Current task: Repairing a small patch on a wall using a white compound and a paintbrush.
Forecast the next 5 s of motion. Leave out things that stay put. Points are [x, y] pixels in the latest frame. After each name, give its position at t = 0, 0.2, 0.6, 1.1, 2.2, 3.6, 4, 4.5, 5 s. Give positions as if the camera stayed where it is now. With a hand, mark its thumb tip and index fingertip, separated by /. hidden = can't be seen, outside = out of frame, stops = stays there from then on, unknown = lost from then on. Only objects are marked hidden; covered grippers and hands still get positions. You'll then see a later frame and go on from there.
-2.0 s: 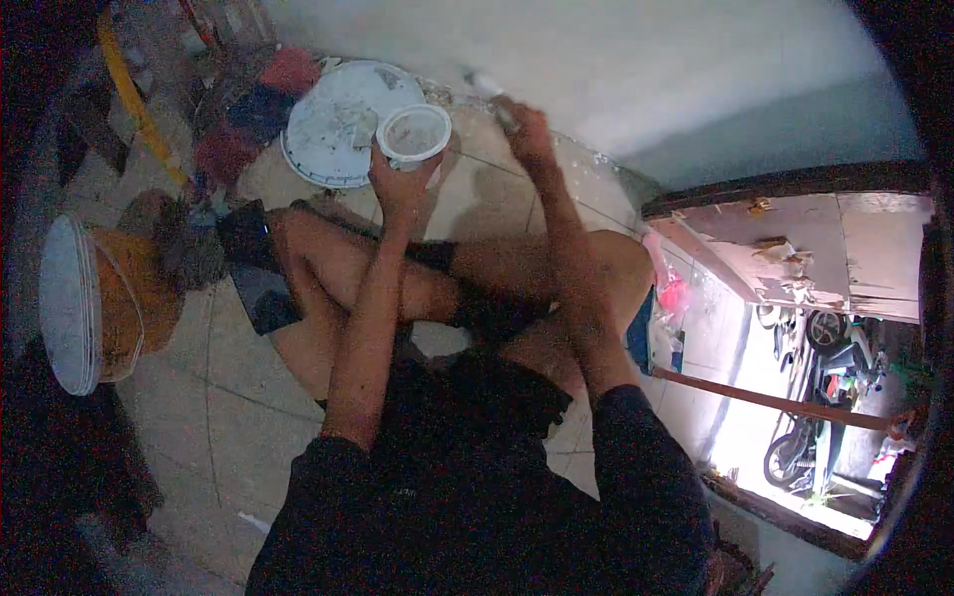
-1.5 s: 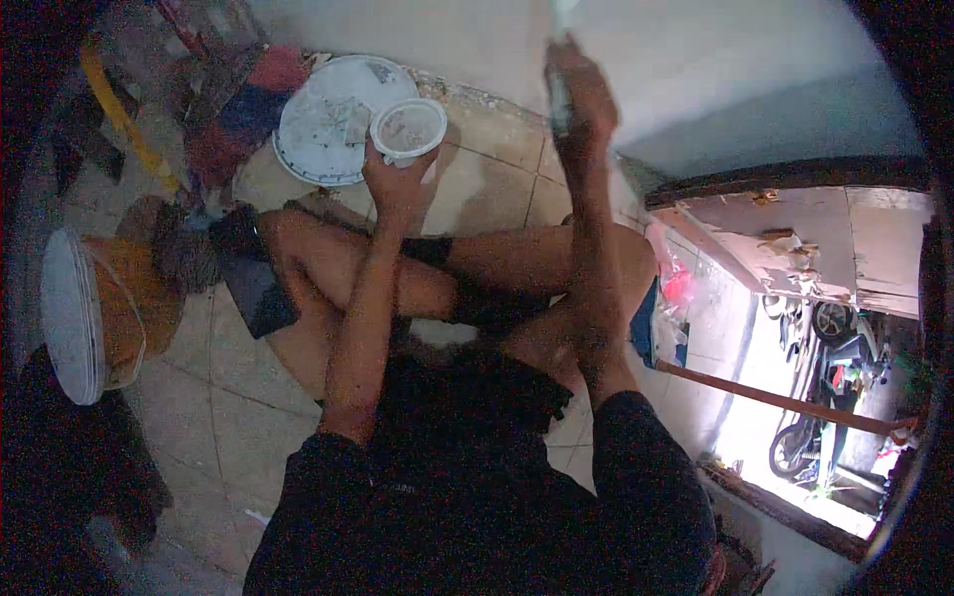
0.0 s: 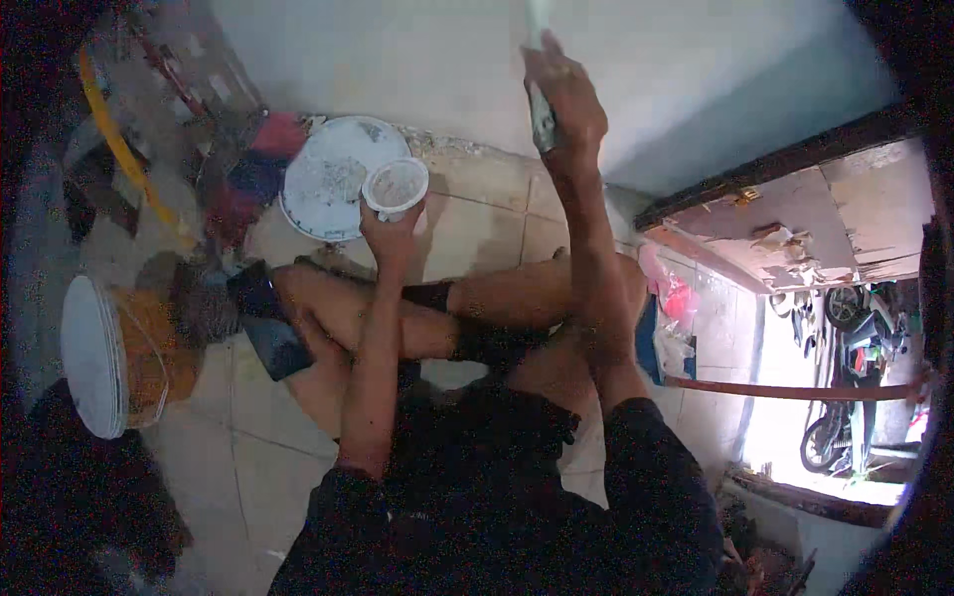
small white plastic cup: [395, 186] [396, 189] [400, 189] [405, 186] [405, 187] [407, 192] [417, 194] [407, 195] [401, 194]
white-handled paintbrush: [538, 52] [470, 95] [466, 114] [488, 62] [490, 151] [591, 114] [635, 134] [604, 157] [527, 152]
left hand: [426, 195]/[383, 179] [425, 194]/[383, 176] [428, 196]/[386, 176] [432, 193]/[388, 172] [430, 195]/[391, 173] [437, 201]/[399, 175] [444, 203]/[408, 178] [434, 207]/[398, 178] [430, 205]/[392, 179]
right hand: [526, 92]/[519, 62] [486, 146]/[465, 119] [476, 137]/[465, 117] [495, 119]/[479, 84] [500, 181]/[486, 160] [584, 165]/[591, 143] [640, 170]/[646, 159] [643, 175]/[641, 176] [580, 185]/[552, 167]

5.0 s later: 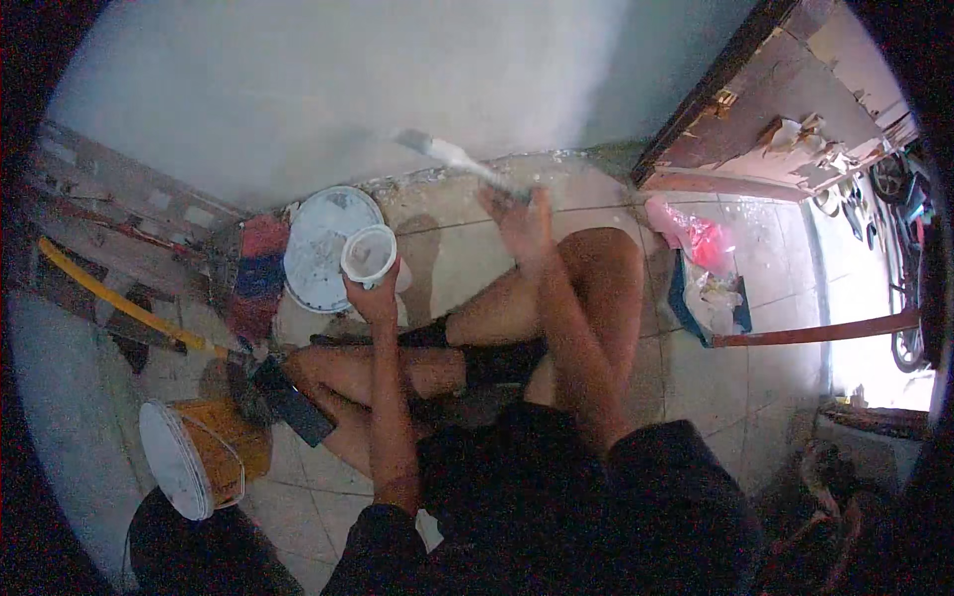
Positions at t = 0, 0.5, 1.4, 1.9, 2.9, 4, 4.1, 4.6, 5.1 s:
small white plastic cup: [368, 255] [398, 234] [361, 253] [368, 249] [376, 248] [386, 251] stops
white-handled paintbrush: [465, 162] [496, 188] [456, 201] [444, 139] [498, 65] [477, 207] [484, 206] [482, 212] [456, 234]
left hand: [397, 254]/[356, 244] [427, 235]/[385, 220] [387, 250]/[348, 241] [396, 246]/[356, 235] [398, 246]/[364, 238] [410, 255]/[364, 238] [411, 257]/[365, 238] [405, 258]/[364, 239] [404, 266]/[368, 253]
right hand: [534, 171]/[499, 166] [496, 202]/[500, 197] [471, 212]/[465, 205] [470, 164]/[463, 143] [560, 122]/[528, 85] [541, 160]/[521, 174] [546, 161]/[527, 175] [532, 170]/[515, 184] [482, 206]/[476, 219]

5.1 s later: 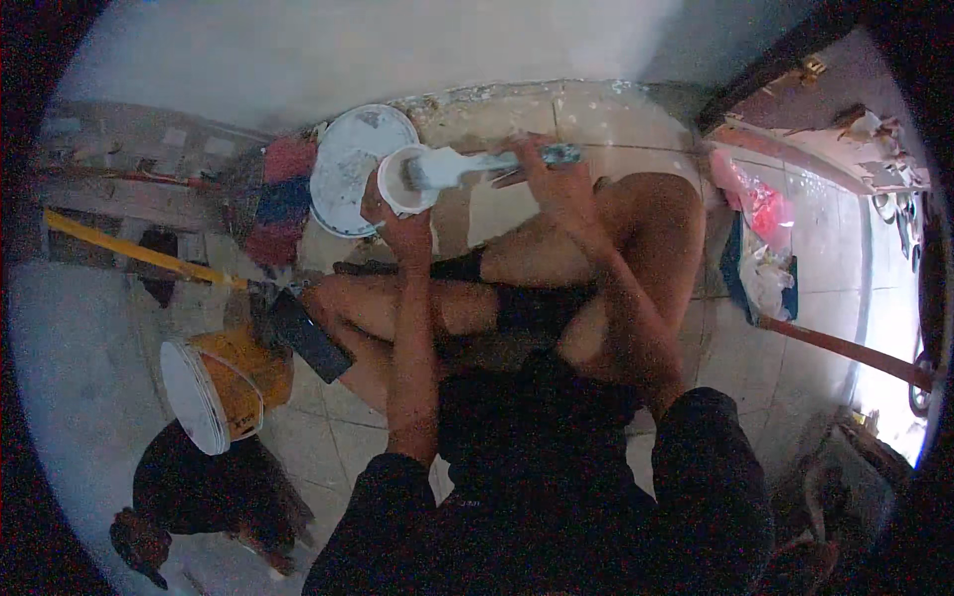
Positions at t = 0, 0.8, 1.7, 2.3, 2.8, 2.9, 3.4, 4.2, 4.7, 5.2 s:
small white plastic cup: [407, 180] [391, 187] [390, 192] [391, 196] [388, 180] [390, 181] [411, 170] [405, 176] [384, 184] [394, 173]
white-handled paintbrush: [484, 162] [437, 210] [441, 211] [438, 218] [487, 139] [490, 133] [529, 67] [510, 116] [465, 118] [478, 76]
left hand: [428, 193]/[387, 180] [414, 207]/[373, 195] [414, 216]/[376, 205] [420, 218]/[382, 205] [421, 184]/[374, 169] [420, 186]/[365, 180] [437, 178]/[389, 160] [428, 178]/[380, 166] [414, 186]/[361, 181] [427, 177]/[365, 174]
right hand: [516, 132]/[509, 146] [458, 245]/[438, 206] [458, 243]/[437, 205] [464, 250]/[437, 213] [561, 116]/[537, 120] [553, 123]/[537, 124] [598, 116]/[569, 104] [545, 131]/[529, 126] [497, 124]/[481, 125] [520, 106]/[500, 96]

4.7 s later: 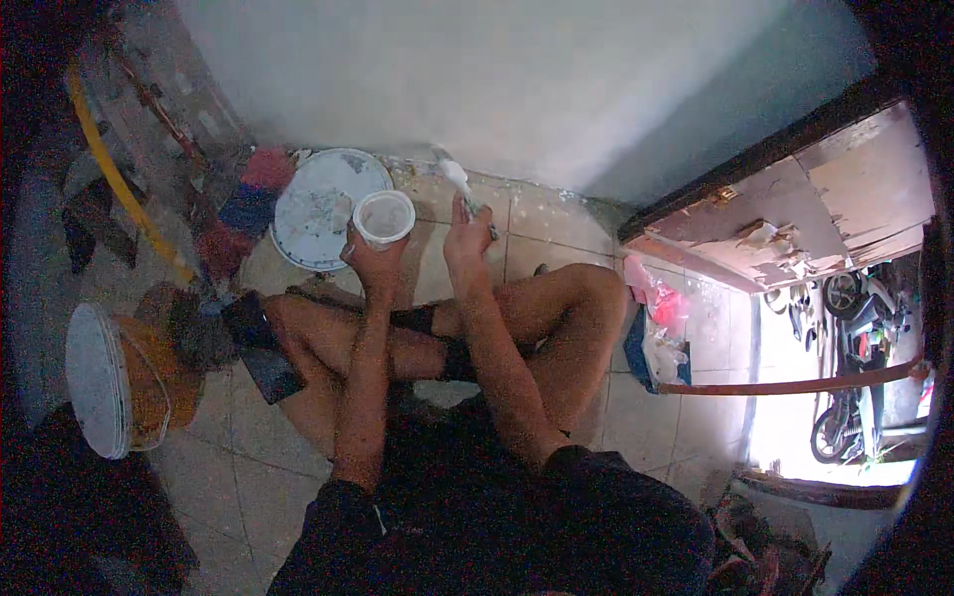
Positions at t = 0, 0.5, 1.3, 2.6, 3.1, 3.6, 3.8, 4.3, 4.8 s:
small white plastic cup: [383, 218] [393, 212] [397, 210] [392, 209] [391, 211] [400, 207] [386, 214] [393, 207] [394, 207]
white-handled paintbrush: [464, 188] [499, 158] [487, 166] [488, 115] [486, 137] [488, 174] [481, 152] [496, 169] [505, 77]
left hand: [408, 229]/[364, 206] [421, 225]/[366, 202] [420, 224]/[371, 199] [420, 222]/[365, 201] [418, 225]/[369, 202] [424, 218]/[373, 197] [411, 227]/[360, 207] [419, 217]/[368, 195] [425, 217]/[375, 195]
right hand: [489, 201]/[473, 198] [523, 193]/[508, 180] [513, 185]/[505, 177] [511, 141]/[507, 135] [521, 143]/[510, 139] [517, 178]/[509, 175] [512, 154]/[509, 150] [521, 178]/[516, 166] [532, 101]/[521, 97]

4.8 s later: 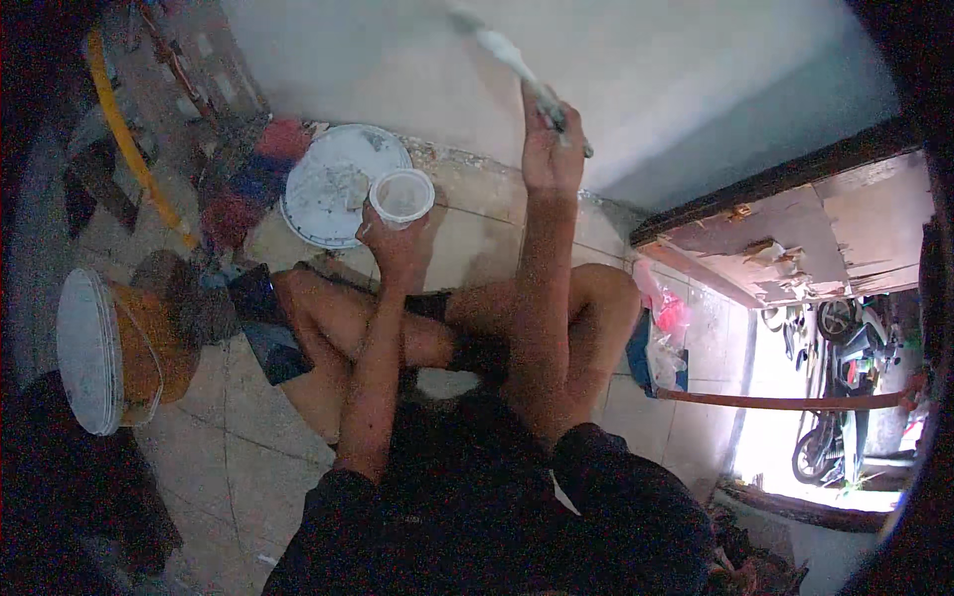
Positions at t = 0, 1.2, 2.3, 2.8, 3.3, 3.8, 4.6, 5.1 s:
small white plastic cup: [401, 197] [425, 190] [389, 206] [375, 206] [395, 204] stops
white-handled paintbrush: [526, 74] [496, 149] [461, 153] [470, 53] [517, 20] [468, 101] [490, 36] [541, 3]
left hand: [432, 208]/[382, 183] [450, 200]/[397, 177] [415, 214]/[373, 195] [401, 212]/[357, 196] [423, 207]/[377, 184] stops
right hand: [552, 100]/[540, 95] [515, 167]/[512, 158] [483, 157]/[478, 153] [506, 82]/[497, 66] [563, 40]/[542, 24] [492, 119]/[482, 109] [510, 66]/[502, 57] [582, 16]/[566, 4]

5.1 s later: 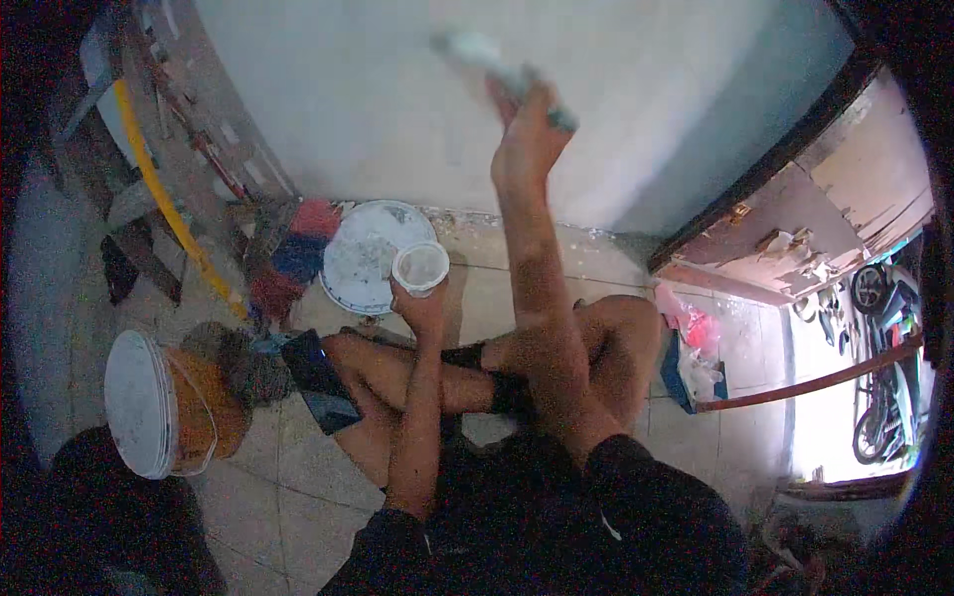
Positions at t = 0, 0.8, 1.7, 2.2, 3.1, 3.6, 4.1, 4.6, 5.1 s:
white-handled paintbrush: [504, 70] [589, 30] [633, 5] [564, 137] [578, 200] [677, 163] [609, 196] [700, 120] [673, 145]
right hand: [539, 74]/[525, 65] [640, 37]/[621, 26] [666, 15]/outside [593, 151]/[580, 138] [605, 212]/[594, 200] [702, 211]/[685, 187] [627, 223]/[622, 211] [720, 149]/[711, 129] [704, 173]/[691, 162]

